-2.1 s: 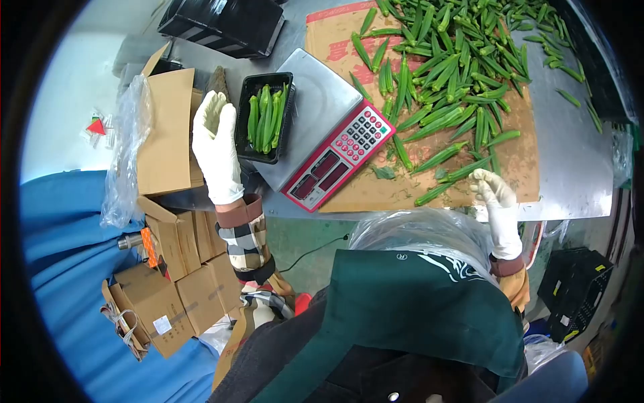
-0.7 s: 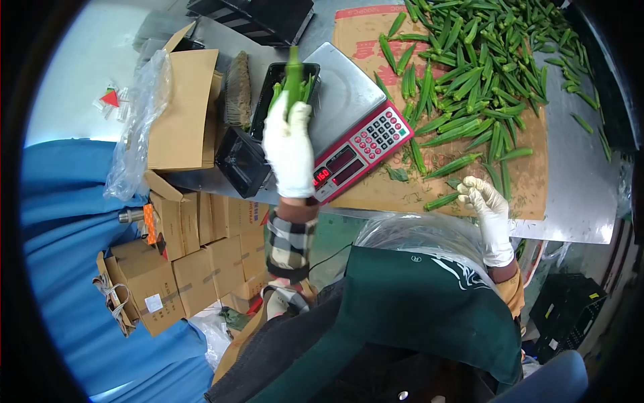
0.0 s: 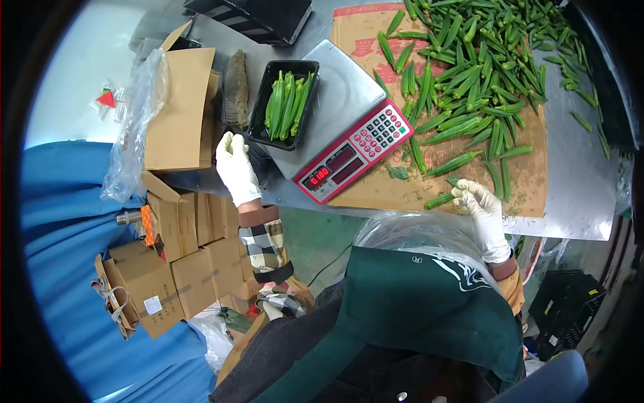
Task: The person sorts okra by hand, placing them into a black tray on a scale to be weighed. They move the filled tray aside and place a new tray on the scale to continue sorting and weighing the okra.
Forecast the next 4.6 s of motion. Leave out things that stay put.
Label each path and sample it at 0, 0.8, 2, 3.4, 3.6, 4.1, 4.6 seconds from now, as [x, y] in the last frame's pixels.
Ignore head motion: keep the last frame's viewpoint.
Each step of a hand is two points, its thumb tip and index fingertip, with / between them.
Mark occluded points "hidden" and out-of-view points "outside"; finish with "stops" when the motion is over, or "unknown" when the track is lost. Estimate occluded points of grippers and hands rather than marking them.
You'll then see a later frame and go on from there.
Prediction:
black plastic tray of okra: [284, 104] [346, 17] [344, 1] stops
black plastic tray: [254, 161] [254, 161] [239, 158] [314, 112] stops
small handful of okra pods: hidden hidden [461, 163] [466, 157] [450, 155] [462, 140] [516, 201]
bunch of okra pods: [500, 178] [500, 178] [500, 178] [497, 175] [512, 182] [518, 170] [577, 250]
left hand: [236, 135]/[230, 133] [316, 40]/[322, 44] [250, 143]/[250, 153] [459, 174]/[464, 155] [443, 164]/[445, 149] [455, 143]/[459, 128] [512, 210]/[512, 196]
right hand: [465, 194]/[460, 182] [468, 193]/[464, 182] [468, 200]/[469, 190] [494, 189]/[507, 173] [508, 191]/[515, 179] [521, 173]/[522, 165] [570, 250]/[576, 245]

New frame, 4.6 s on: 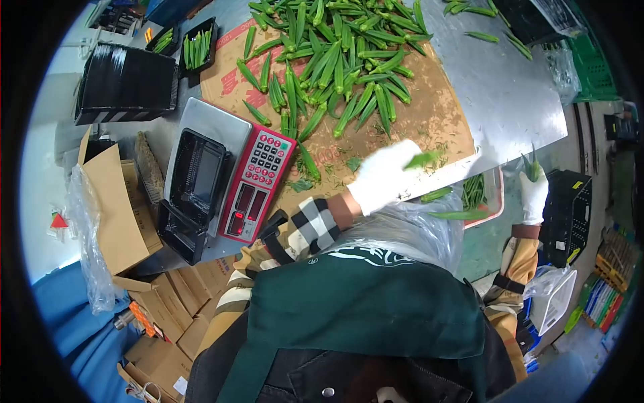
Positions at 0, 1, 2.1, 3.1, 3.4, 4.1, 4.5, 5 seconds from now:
bunch of okra pods: [531, 167] [442, 116] [418, 135] [444, 141] [363, 109] [383, 64] [406, 128] [353, 149]
bunch of okra pods: hidden [325, 115] [316, 154] [332, 146] [304, 94] [319, 100] [321, 141] [332, 155]
left hand: [421, 172]/[416, 157] [323, 122]/[316, 111] [317, 157]/[308, 148] [330, 149]/[331, 131] [318, 95]/[308, 86] [342, 99]/[339, 90] [335, 138]/[342, 120] [340, 151]/[328, 131]
right hand: [523, 171]/[528, 162] [436, 108]/[425, 100] [410, 146]/[414, 128] [435, 151]/[441, 135] [363, 124]/[376, 109] [397, 70]/[390, 52] [415, 126]/[392, 110] [339, 150]/[337, 127]

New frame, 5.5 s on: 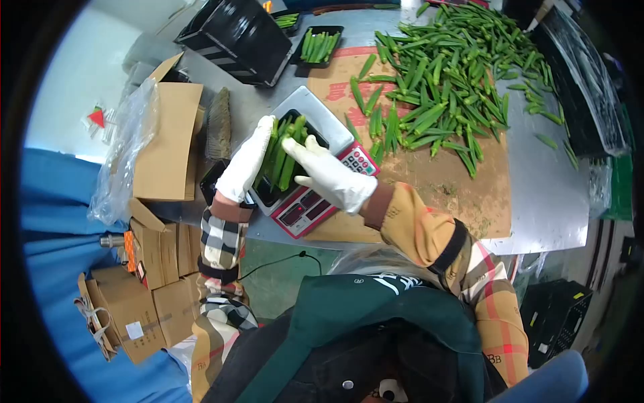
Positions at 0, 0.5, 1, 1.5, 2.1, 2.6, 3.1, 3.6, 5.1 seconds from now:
black plastic tray: [289, 158] [289, 158] [289, 158] [315, 153] [322, 152] [325, 147] [311, 60] [301, 35] [374, 24]
left hand: [265, 122]/[283, 122] [199, 171]/[215, 164] [227, 179]/[234, 175] [282, 174]/[267, 158] [292, 174]/[288, 169] [301, 177]/[303, 179] [292, 82]/[300, 93] [273, 72]/[259, 70] [373, 43]/[375, 47]
right hand: [283, 142]/[300, 138] [461, 195]/[451, 191] [444, 198]/[434, 195] [449, 164]/[446, 163] [446, 155]/[442, 157] [376, 156]/[378, 135] [421, 196]/[420, 188] [425, 188]/[423, 181] [412, 197]/[408, 197]

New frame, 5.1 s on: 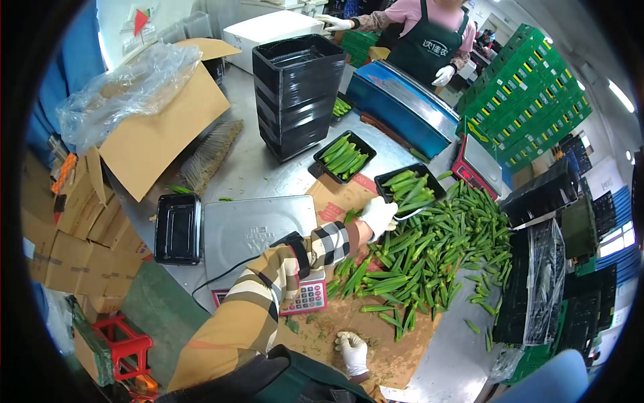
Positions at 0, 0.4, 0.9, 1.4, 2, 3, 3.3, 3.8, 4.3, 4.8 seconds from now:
black plastic tray: [410, 190] [370, 157] [300, 163] [276, 167] [280, 170] [271, 173] [272, 175] stops
single okra pod: hidden hidden hidden hidden [389, 198] [381, 181] [389, 174] [428, 375] hidden hidden
left hand: [396, 205]/[393, 207] [355, 172]/[355, 175] [258, 183]/[262, 182] [242, 189]/[241, 189] [249, 188]/[250, 192] [242, 191]/[244, 194] [243, 193]/[244, 195] stops
right hand: [342, 336]/[338, 335] [356, 325]/[353, 321] [375, 154]/[374, 155] [360, 133]/[361, 133] [394, 190]/[404, 192] [374, 184]/[379, 186] [391, 168]/[392, 174] [423, 371]/[426, 377] [403, 193]/[408, 194] [370, 153]/[373, 163]

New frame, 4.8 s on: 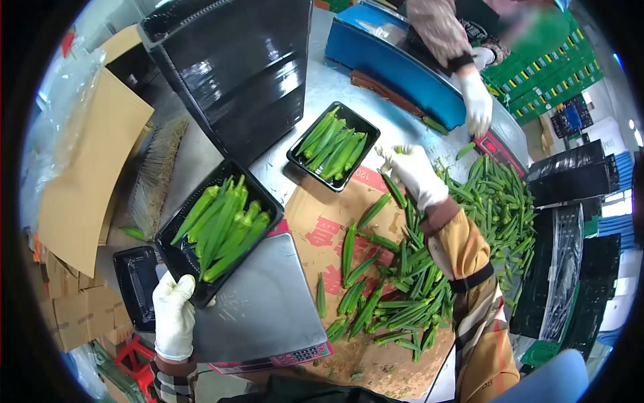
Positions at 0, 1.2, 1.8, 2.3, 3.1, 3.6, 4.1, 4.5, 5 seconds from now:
black plastic tray: [219, 230] [242, 328] [242, 328] [242, 328] [242, 328] [242, 328] [242, 327] [305, 222] [336, 135]
empty black plastic tray: [138, 287] [138, 287] [138, 287] [147, 285] [144, 288] outside [383, 395] [371, 385] [372, 374]
left hand: [187, 277]/[193, 269] [183, 329]/[178, 322] [169, 304]/[164, 296] [164, 306]/[160, 305] [151, 308]/[150, 311] outside [197, 346]/[177, 328] [257, 263]/[259, 261] [343, 209]/[332, 196]
right hand: [375, 148]/[381, 160] outside/[426, 402] outside/[396, 402] outside/[389, 402] outside/[388, 399] outside outside/[392, 396] [384, 398]/[384, 391] [385, 390]/[387, 380]

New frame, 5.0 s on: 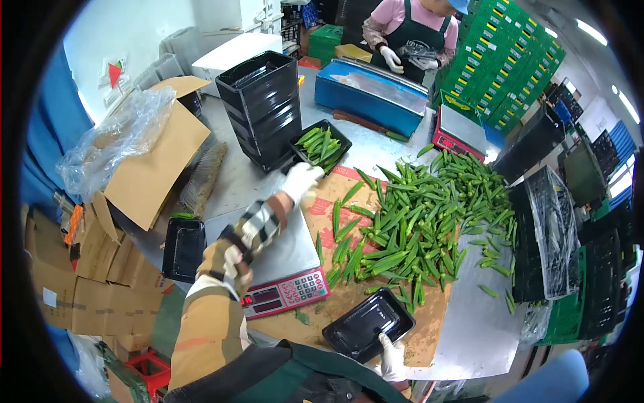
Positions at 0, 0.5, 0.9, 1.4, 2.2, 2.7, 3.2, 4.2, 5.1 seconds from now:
empty black plastic tray: [368, 326] [318, 315] [276, 272] [247, 237] stops
left hand: [322, 171]/[318, 169] [308, 273]/[314, 263] [275, 249]/[279, 236] [377, 251]/[381, 223] [382, 328]/[405, 315] [345, 331]/[361, 324] [381, 307]/[386, 298] [369, 290]/[371, 281] [383, 274]/[394, 268]
right hand: [379, 336]/[382, 329] [341, 328]/[342, 311] [355, 329]/[357, 312] [429, 282]/[442, 272] [411, 330]/[416, 314] [399, 353]/[406, 344] [391, 325]/[397, 317] [415, 325]/[427, 320] [437, 326]/[446, 322]

